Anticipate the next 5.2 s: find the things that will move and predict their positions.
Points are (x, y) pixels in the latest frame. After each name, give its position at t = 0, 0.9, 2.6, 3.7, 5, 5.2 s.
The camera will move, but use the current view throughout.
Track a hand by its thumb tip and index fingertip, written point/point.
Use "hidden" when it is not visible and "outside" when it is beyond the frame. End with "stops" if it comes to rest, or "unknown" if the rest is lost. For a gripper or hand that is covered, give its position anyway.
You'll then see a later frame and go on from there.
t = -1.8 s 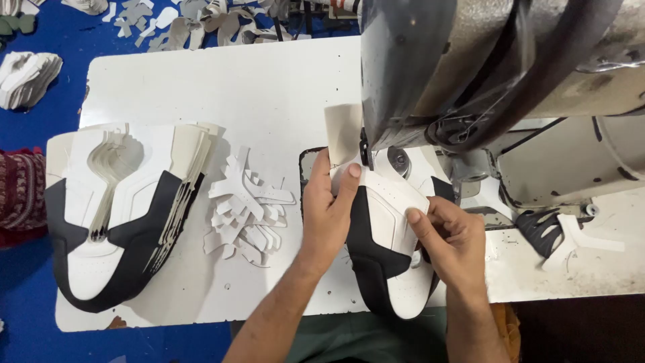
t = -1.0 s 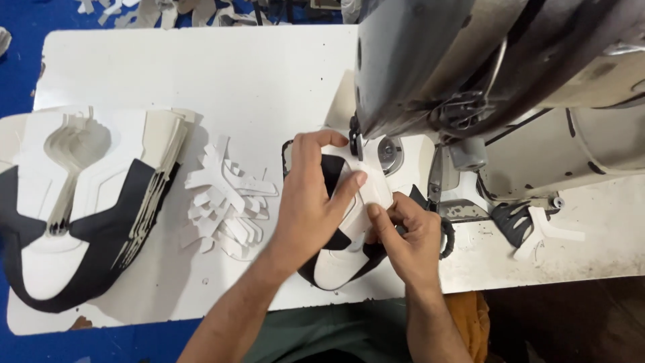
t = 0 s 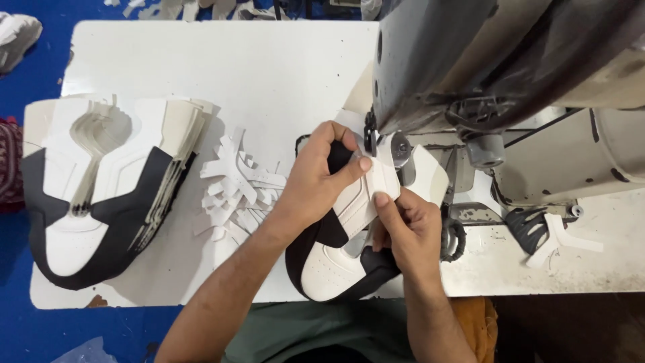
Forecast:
black and white shoe upper: (358, 214) (356, 198) (393, 200) (389, 171) (368, 170) (382, 175)
left hand: (368, 161)/(351, 148) (365, 148)/(348, 125) (326, 176)/(298, 147) (368, 199)/(353, 170) (371, 189)/(355, 164) (376, 204)/(357, 167)
right hand: (381, 195)/(368, 201) (390, 188)/(376, 185) outside (414, 195)/(395, 180) (417, 177)/(394, 170) (427, 184)/(397, 166)

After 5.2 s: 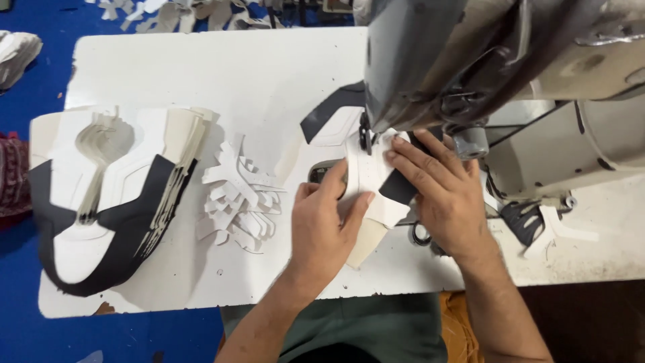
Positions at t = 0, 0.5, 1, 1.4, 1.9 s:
black and white shoe upper: (375, 163) (378, 159) (367, 152) (361, 145) (357, 139)
left hand: (371, 195)/(352, 160) (369, 199)/(352, 170) (361, 192)/(345, 162) (359, 169)/(342, 144) (352, 135)/(350, 116)
right hand: (420, 175)/(390, 158) (404, 200)/(416, 164) (396, 194)/(403, 166) (394, 172)/(400, 142) (387, 160)/(392, 130)

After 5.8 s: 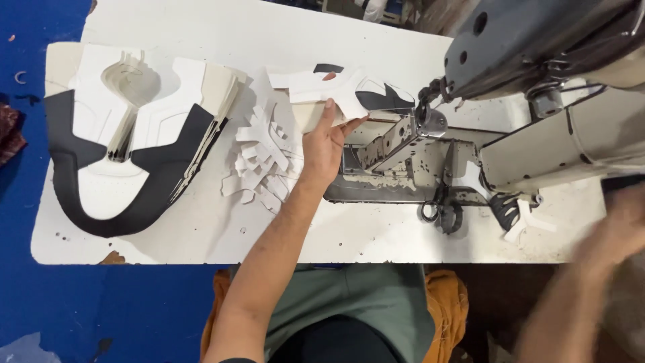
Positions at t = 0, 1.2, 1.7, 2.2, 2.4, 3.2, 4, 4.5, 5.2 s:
black and white shoe upper: (338, 96) (360, 96) (369, 116) stops
black and white shoe upper: (121, 141) (121, 141) (121, 141) (112, 115) (165, 145) (376, 207) (367, 205) (368, 207) (371, 208)
black-handled scissors: (443, 194) (375, 238) (438, 205) (443, 179) stops
white Y-shaped overlay piece: hidden hidden hidden hidden hidden (265, 143) (227, 154) (345, 195) (356, 183)
left hand: (329, 102)/(336, 85) (343, 107)/(309, 74) (337, 160)/(337, 186) (103, 139)/(33, 137) (177, 193)/(126, 174) (281, 158)/(266, 142) (214, 161)/(214, 157) (332, 195)/(328, 190) (338, 191)/(328, 178)
right hand: (577, 210)/(601, 202) (376, 255)/(355, 242) (428, 222)/(436, 213) (392, 239)/(389, 231) (361, 259)/(352, 249) (365, 225)/(378, 198) (375, 218)/(373, 197) (379, 221)/(373, 203) (381, 214)/(375, 206)

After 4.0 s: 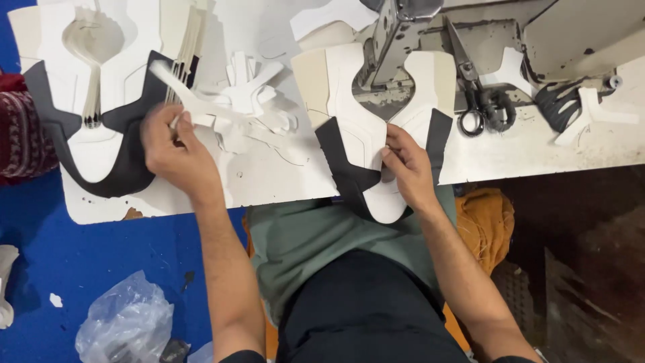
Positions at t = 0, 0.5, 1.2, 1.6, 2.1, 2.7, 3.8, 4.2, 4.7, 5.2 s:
black and white shoe upper: (378, 136) (380, 138) (382, 139) (379, 144) (382, 142) (383, 142) (379, 154) (381, 156) (388, 154) (392, 165)
white Y-shaped overlay piece: (197, 104) (338, 130) (354, 113) (352, 125) (359, 125) (356, 127) (354, 135) (359, 141) (360, 148) (364, 165)
left hand: (184, 113)/(182, 109) (322, 132)/(317, 126) (328, 126)/(314, 112) (328, 151)/(320, 134) (337, 158)/(327, 137) (333, 154)/(328, 140) (331, 155)/(328, 151) (336, 160)/(333, 159) (340, 157)/(333, 137) (347, 135)/(342, 131)
right hand: (384, 151)/(382, 126) (389, 153)/(383, 132) (389, 145)/(384, 137) (389, 152)/(384, 147) (398, 151)/(388, 143) (393, 154)/(388, 147) (422, 153)/(394, 156) (393, 170)/(389, 164) (394, 178)/(394, 170) (397, 190)/(397, 183)

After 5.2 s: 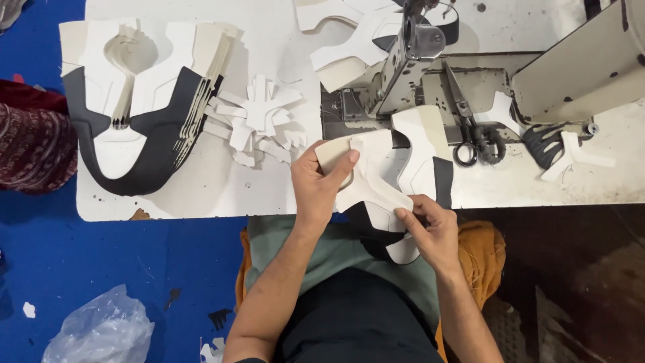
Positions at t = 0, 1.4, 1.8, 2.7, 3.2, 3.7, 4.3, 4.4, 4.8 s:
black and white shoe upper: (393, 187) (407, 152) (412, 139) (409, 132) (409, 126) (381, 123) (382, 122) (385, 118) (375, 125)
white Y-shaped overlay piece: (369, 184) (392, 133) (396, 118) (396, 99) (399, 87) (393, 84) (389, 87) (395, 84) (392, 77)
left hand: (356, 154)/(351, 151) (392, 59)/(384, 62) (396, 66)/(385, 49) (391, 56)/(386, 42) (388, 45)/(390, 36) (386, 41)/(369, 19) (395, 78)/(371, 28) (399, 79)/(373, 30) (390, 79)/(372, 60)
right hand: (398, 209)/(398, 203) (426, 162)/(427, 159) (429, 146)/(430, 147) (434, 122)/(434, 121) (431, 107)/(434, 113) (400, 106)/(401, 113) (405, 117)/(396, 111) (405, 106)/(394, 110) (397, 102)/(387, 113)

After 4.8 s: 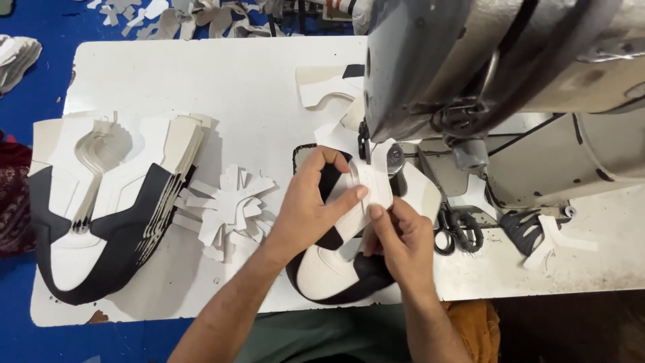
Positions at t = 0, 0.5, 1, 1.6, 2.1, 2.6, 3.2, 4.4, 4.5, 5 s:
black and white shoe upper: (331, 89) (331, 89) (331, 89) (331, 89) (331, 89) (331, 89) (276, 118) outside (108, 344) (179, 289)
black and white shoe upper: (355, 217) (346, 214) (352, 213) (387, 198) (382, 191) stops
black-handled scissors: (448, 214) (448, 214) (448, 214) hidden hidden hidden hidden (302, 306) (315, 313) (338, 330)
white Y-shaped overlay piece: (371, 169) (365, 166) (354, 154) (328, 156) (328, 156) (328, 156) (328, 156) (328, 156) (328, 156) hidden
left hand: (363, 190)/(343, 170) (356, 166)/(337, 144) (350, 148)/(328, 131) (341, 195)/(330, 185) (300, 230)/(295, 219) (246, 118)/(248, 110) (285, 135)/(271, 107) (220, 290)/(190, 276) (233, 282)/(200, 259) (285, 308)/(267, 286)
right hand: (373, 206)/(364, 213) (370, 185)/(362, 202) (386, 189)/(381, 188) (613, 184)/(599, 171) (628, 202)/(621, 197) (626, 208)/outside (451, 261)/(465, 228) (313, 341)/(318, 308) (322, 345)/(330, 318) (351, 358)/(346, 337)

